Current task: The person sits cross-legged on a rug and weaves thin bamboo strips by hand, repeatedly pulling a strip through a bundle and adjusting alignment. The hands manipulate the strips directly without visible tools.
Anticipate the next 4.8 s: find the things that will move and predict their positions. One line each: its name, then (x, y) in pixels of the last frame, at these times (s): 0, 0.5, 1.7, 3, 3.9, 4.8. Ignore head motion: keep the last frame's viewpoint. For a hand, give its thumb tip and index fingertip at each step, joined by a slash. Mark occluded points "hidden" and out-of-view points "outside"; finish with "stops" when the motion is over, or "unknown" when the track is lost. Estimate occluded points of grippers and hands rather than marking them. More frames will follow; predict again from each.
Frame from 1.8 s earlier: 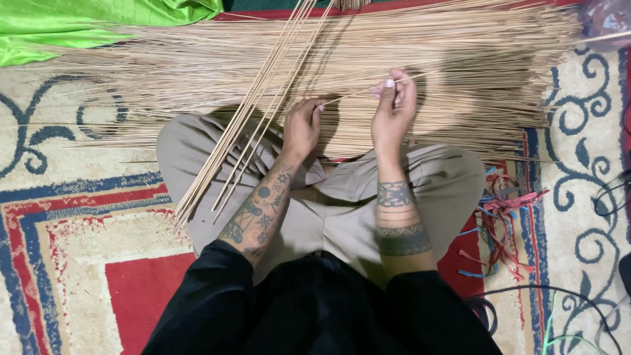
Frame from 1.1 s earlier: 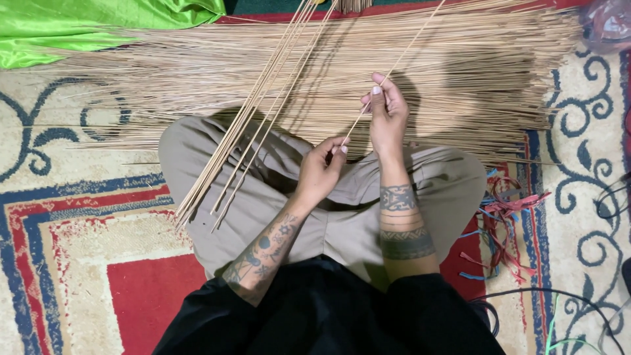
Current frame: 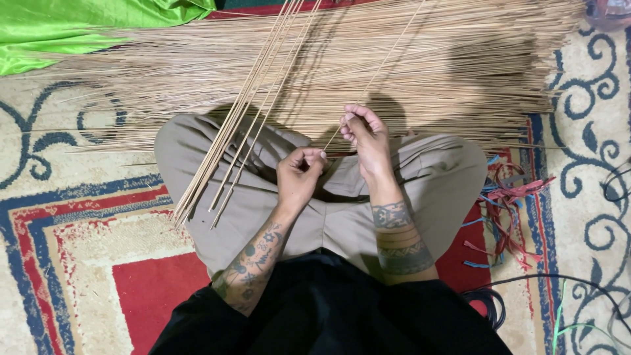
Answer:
thin bamboo strip: (381, 67) (360, 70) (353, 72) stops
right hand: (347, 115)/(345, 108) (320, 132)/(318, 130) (320, 130)/(320, 130) (326, 126)/(324, 124) stops

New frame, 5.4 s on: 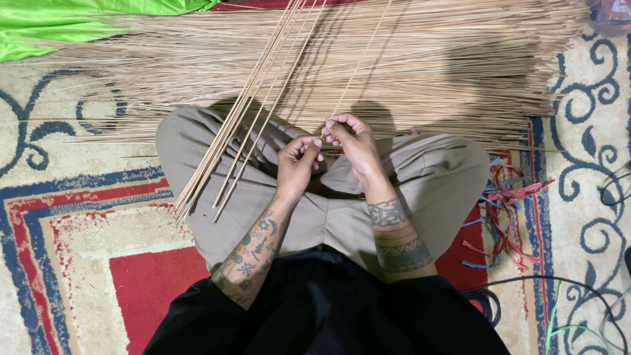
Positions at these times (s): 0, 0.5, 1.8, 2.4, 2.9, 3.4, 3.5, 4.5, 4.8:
thin bamboo strip: (357, 67) (353, 66) (373, 75) (360, 70) (360, 68) (362, 66) (360, 68) (343, 70) (343, 71)
left hand: (319, 142)/(323, 139) (322, 144)/(322, 141) (329, 166)/(330, 150) (324, 151)/(324, 151) stops
right hand: (328, 123)/(326, 122) (324, 127)/(326, 124) (349, 110)/(347, 104) (332, 121)/(326, 116) (326, 131)/(322, 122) (330, 130)/(324, 125) (329, 130)/(324, 127) (326, 134)/(319, 128) (325, 135)/(319, 129)

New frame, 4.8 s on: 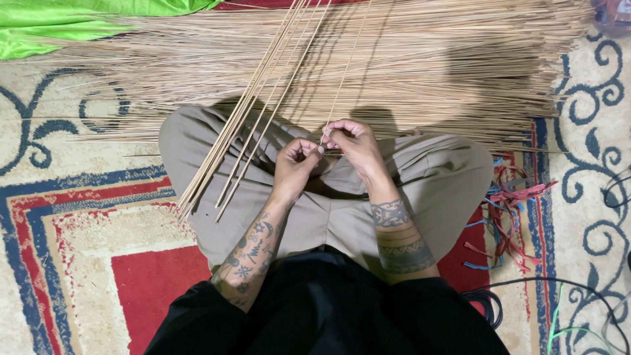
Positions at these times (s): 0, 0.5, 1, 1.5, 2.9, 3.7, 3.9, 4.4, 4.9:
thin bamboo strip: (346, 69) (346, 69) (348, 67) (357, 68) stops
right hand: (328, 133)/(321, 127) (328, 133)/(323, 128) (329, 137)/(323, 131) (328, 138)/(323, 138) (329, 137)/(323, 134) (329, 136)/(322, 131) (333, 135)/(323, 131) (333, 122)/(330, 121) (336, 119)/(333, 112)

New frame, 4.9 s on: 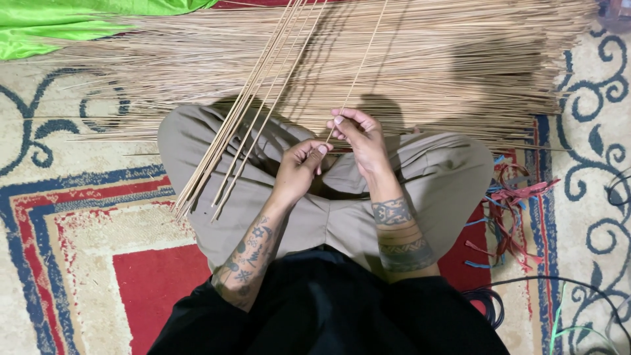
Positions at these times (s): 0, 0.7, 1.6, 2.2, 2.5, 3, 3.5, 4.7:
thin bamboo strip: (360, 69) (365, 76) (353, 83) (354, 89) (355, 91) (348, 93) (351, 90) (363, 79)
left hand: (323, 147)/(333, 146) (323, 149)/(335, 144) (323, 149)/(337, 143) (327, 150)/(339, 140) (324, 149)/(338, 142) (328, 151)/(338, 136) (328, 151)/(339, 141) (326, 170)/(336, 157)

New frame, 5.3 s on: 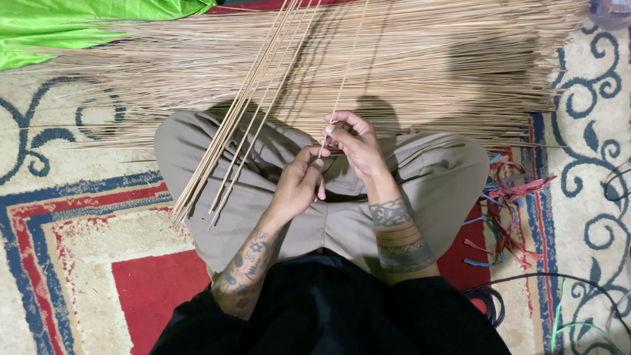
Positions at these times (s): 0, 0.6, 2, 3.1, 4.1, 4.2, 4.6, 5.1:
thin bamboo strip: (345, 76) (343, 79) (343, 80) (346, 80) (340, 95) stops
left hand: (319, 162)/(330, 156) (314, 162)/(327, 158) (314, 164)/(321, 157) (314, 165)/(321, 157) (321, 148)/(329, 145) stops
right hand: (328, 127)/(328, 115) (328, 131)/(325, 129) (329, 131)/(323, 132) (330, 130)/(325, 131) (330, 124)/(326, 116) stops

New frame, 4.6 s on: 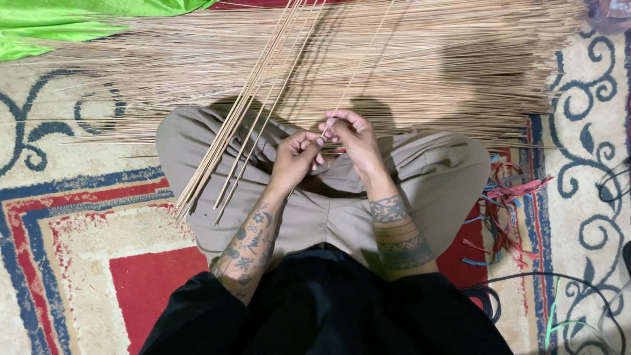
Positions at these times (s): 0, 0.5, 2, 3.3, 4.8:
thin bamboo strip: (346, 89) (343, 89) (349, 97) (397, 84) (349, 64)
left hand: (321, 141)/(328, 139) (318, 142)/(326, 138) (329, 152)/(330, 161) (328, 166)/(337, 165) (226, 82)/(221, 85)
right hand: (328, 122)/(326, 113) (329, 122)/(327, 112) (338, 127)/(336, 126) (384, 96)/(381, 83) (428, 51)/(422, 59)

